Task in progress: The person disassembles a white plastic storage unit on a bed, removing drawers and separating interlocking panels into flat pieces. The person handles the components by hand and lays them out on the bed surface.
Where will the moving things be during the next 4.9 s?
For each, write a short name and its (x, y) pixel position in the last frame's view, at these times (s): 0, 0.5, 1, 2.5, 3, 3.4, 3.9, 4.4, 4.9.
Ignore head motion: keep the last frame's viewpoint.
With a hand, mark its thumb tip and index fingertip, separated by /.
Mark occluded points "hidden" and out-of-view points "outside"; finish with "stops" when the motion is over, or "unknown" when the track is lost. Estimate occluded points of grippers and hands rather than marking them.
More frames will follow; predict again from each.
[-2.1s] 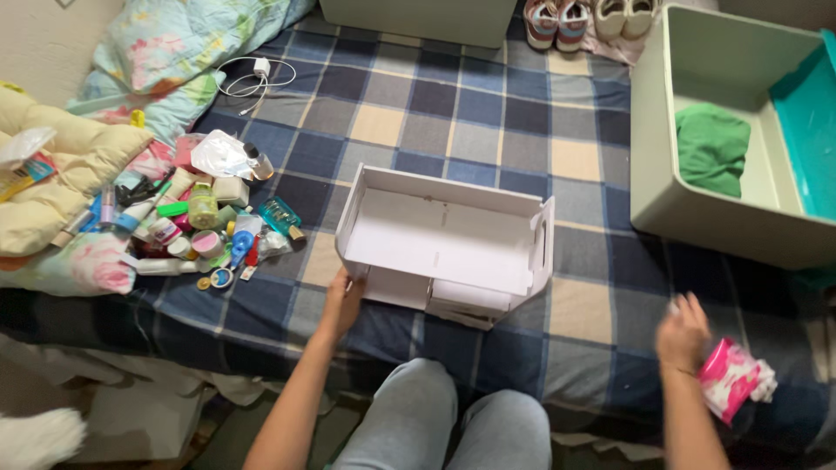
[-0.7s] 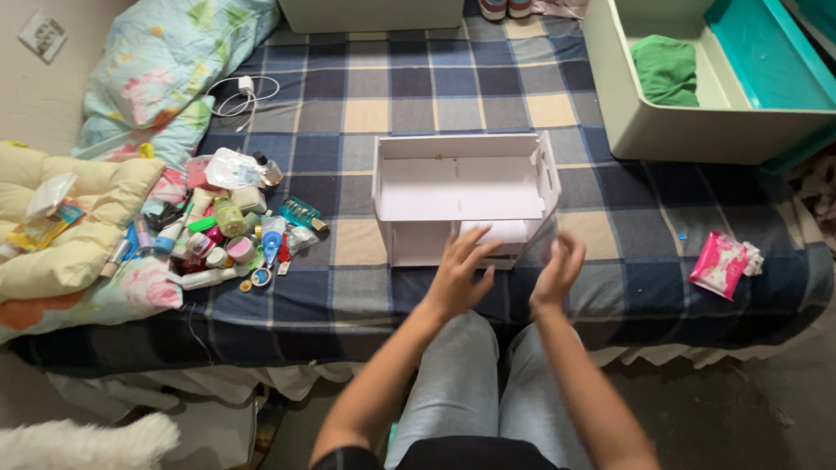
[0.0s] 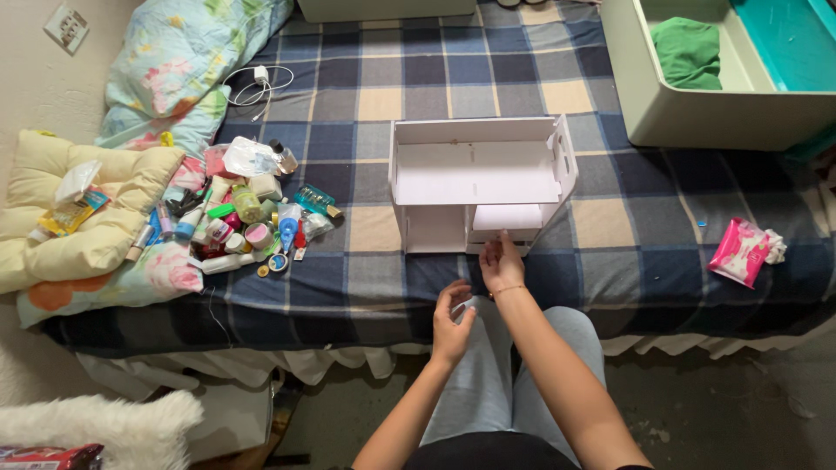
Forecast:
small white drawer (base panel): (504, 236) (501, 240) (508, 258) (706, 191) (690, 176) (689, 170) (689, 177) (686, 179) (673, 187)
white panel with paw cutout: hidden (501, 245) (506, 277) (679, 246) (668, 230) (657, 229) (657, 236) stops
white slotted side panel: hidden hidden hidden (703, 215) (691, 201) (688, 194) (693, 199) (688, 202) (680, 205)
white slotted side panel: hidden hidden hidden (636, 213) (626, 199) (627, 194) (631, 197) (625, 197) (616, 206)
white tabbed back panel: hidden hidden hidden (666, 193) (656, 181) (656, 182) (659, 187) (655, 185) (643, 189)
pink wet wipes pack: (739, 252) (739, 252) (739, 252) (770, 205) (808, 233) stops
left hand: (473, 309)/(467, 288) (474, 311)/(469, 289) (474, 299)/(464, 280) (655, 232)/(631, 212) (639, 212)/(622, 198) (641, 203)/(625, 195) (638, 207)/(627, 215) (636, 204)/(623, 209) (631, 215)/(611, 208)
right hand: (505, 232)/(501, 239) (501, 241)/(501, 246) (507, 274)/(508, 276) (740, 213)/(775, 199) (749, 195)/(768, 182) (681, 207)/(686, 198) (690, 208)/(692, 201) (693, 213)/(699, 210) (656, 232)/(667, 236)

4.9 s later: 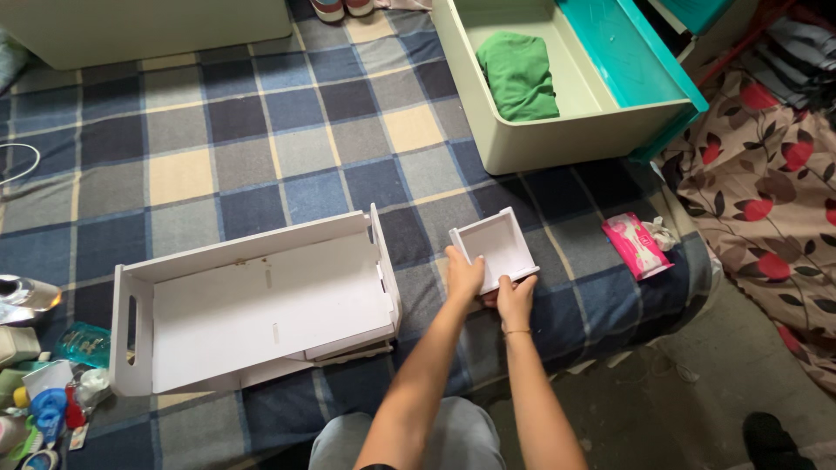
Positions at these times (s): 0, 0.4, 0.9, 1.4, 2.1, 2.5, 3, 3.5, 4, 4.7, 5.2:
small white drawer (base panel): (494, 251) (496, 250) (497, 253) (497, 251) (488, 250) (474, 235) (478, 241) stops
white panel with paw cutout: (509, 279) (512, 280) (512, 284) (511, 281) (505, 280) (515, 304) (530, 292) (515, 297) (511, 296) (503, 291) (503, 291)
white slotted side panel: (521, 239) (524, 238) (525, 242) (524, 239) (514, 236) (495, 214) (503, 223) (503, 224) (511, 228) stops
white tabbed back panel: (483, 226) (486, 225) (487, 226) (485, 224) (473, 224) (453, 216) (461, 219) (462, 220) (470, 221) stops
right hand: (503, 274)/(516, 273) (507, 276)/(516, 272) (506, 281)/(516, 274) (507, 276)/(520, 270) (494, 279)/(498, 268) (502, 304)/(510, 296) (532, 300)/(522, 276) (512, 304)/(510, 306) (508, 296)/(505, 311) (522, 245)/(536, 232) (511, 229)/(516, 226)

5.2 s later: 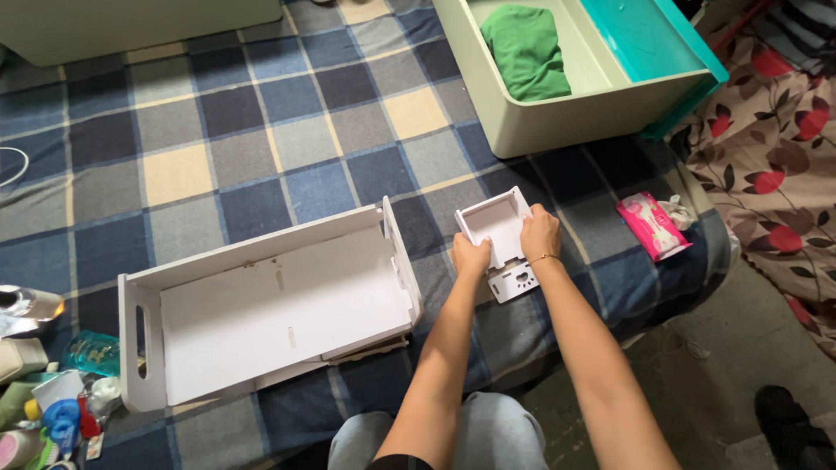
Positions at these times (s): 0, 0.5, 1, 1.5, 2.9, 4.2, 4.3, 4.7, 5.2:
small white drawer (base panel): (496, 226) (493, 227) (496, 230) (496, 227) (512, 221) (530, 259) (527, 262) (557, 270) (554, 258)
white slotted side panel: (525, 211) (523, 207) (561, 210) (551, 214) hidden (555, 239) stops
white slotted side panel: (465, 228) (465, 230) (467, 229) (474, 225) (503, 226) (542, 346) (539, 352) (567, 345) (544, 298)
white tabbed back panel: (487, 206) (486, 205) (482, 206) (484, 201) (501, 194) (518, 222) (516, 226) (548, 235) (553, 226)
left hand: (487, 239)/(466, 237) (487, 238)/(467, 237) (486, 236)/(472, 236) (487, 234)/(470, 234) (494, 225)/(494, 232) (512, 225)/(511, 223) (512, 227)/(512, 222) (528, 252)/(530, 242) (521, 243)/(514, 250)
right hand: (525, 215)/(530, 212) (521, 214)/(528, 214) (561, 212)/(566, 208) (549, 212)/(558, 210) (541, 217)/(542, 213) (539, 260)/(542, 254) (538, 261)/(541, 255) (570, 272)/(570, 264) (571, 266)/(573, 261)

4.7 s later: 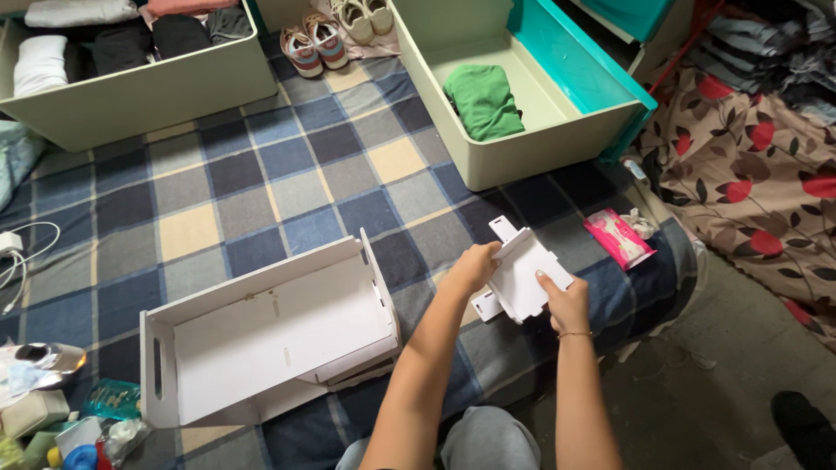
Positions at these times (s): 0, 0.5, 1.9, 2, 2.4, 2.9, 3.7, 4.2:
small white drawer (base panel): (526, 275) (522, 266) (556, 281) (548, 278) (509, 279) (507, 286) (512, 272) (524, 288)
white slotted side panel: (500, 295) (489, 269) (446, 286) (445, 287) (437, 280) stops
white tabbed back panel: (513, 245) (517, 237) (565, 251) (554, 248) (502, 249) (496, 252) (488, 240) (451, 212)
left hand: (497, 262)/(499, 253) (492, 256)/(488, 265) (439, 276)/(428, 281) (441, 278)/(429, 285) (473, 259)/(453, 243) (492, 256)/(490, 251) (485, 246)/(485, 236) (444, 223)/(439, 217)
right hand: (538, 277)/(538, 270) (536, 269)/(538, 266) (569, 289)/(570, 285) (562, 287)/(562, 282) (522, 282)/(523, 274) (515, 283)/(520, 277) (517, 268)/(521, 261) (535, 284)/(538, 274)

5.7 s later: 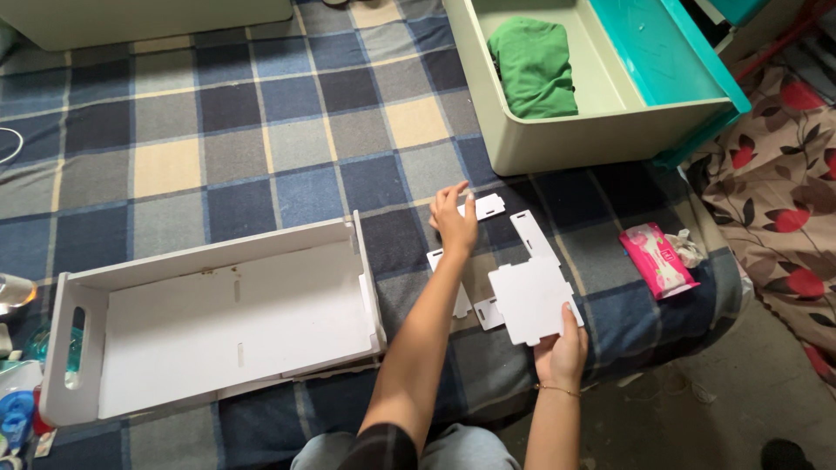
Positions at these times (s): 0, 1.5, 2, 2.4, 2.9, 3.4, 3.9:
small white drawer (base panel): (534, 299) (487, 268) stops
white slotted side panel: (533, 236) (533, 236) (533, 236) (533, 236) (533, 236) (529, 247) (521, 255)
pale green bin with teal front and green garment: (588, 72) (588, 72) (561, 20) (584, 48) stops
left hand: (472, 199)/(468, 186) (462, 291)/(436, 259) (451, 291)/(420, 259) (449, 296)/(421, 261) (458, 304)/(426, 267) (479, 325)/(449, 282) (482, 329)/(470, 287)
right hand: (568, 307)/(557, 294) (505, 199)/(559, 172) (513, 113)/(552, 89) (540, 165)/(550, 147) (549, 283)/(553, 265) (533, 274)/(534, 250) (526, 264)/(524, 240)

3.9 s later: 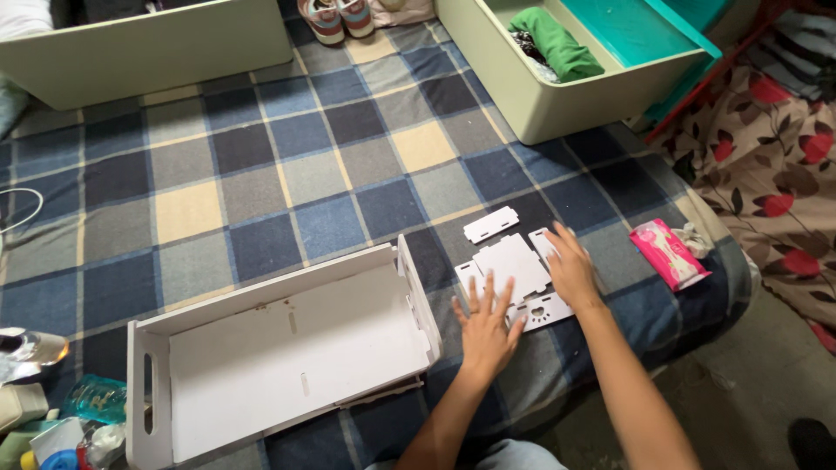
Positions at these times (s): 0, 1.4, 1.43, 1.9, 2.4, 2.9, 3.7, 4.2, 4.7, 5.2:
small white drawer with spot inside: hidden hidden hidden hidden hidden (385, 414) (386, 393) (390, 403) (405, 413) (431, 441)
left hand: (523, 319)/(508, 280) (539, 329)/(521, 290) (540, 328)/(522, 289) (548, 325)/(524, 283) (506, 383)/(484, 341) (369, 440)/(375, 426) (366, 444)/(370, 432) (365, 447)/(351, 433) (380, 435)/(360, 419) outside/(384, 446)
right hand: (552, 255)/(547, 234) (557, 268)/(564, 245) (555, 266)/(562, 243) (536, 262)/(539, 242) (538, 337)/(533, 319) (404, 421)/(390, 416) (403, 384)/(398, 387) (396, 392)/(401, 401) (419, 436)/(423, 441) (458, 469)/outside

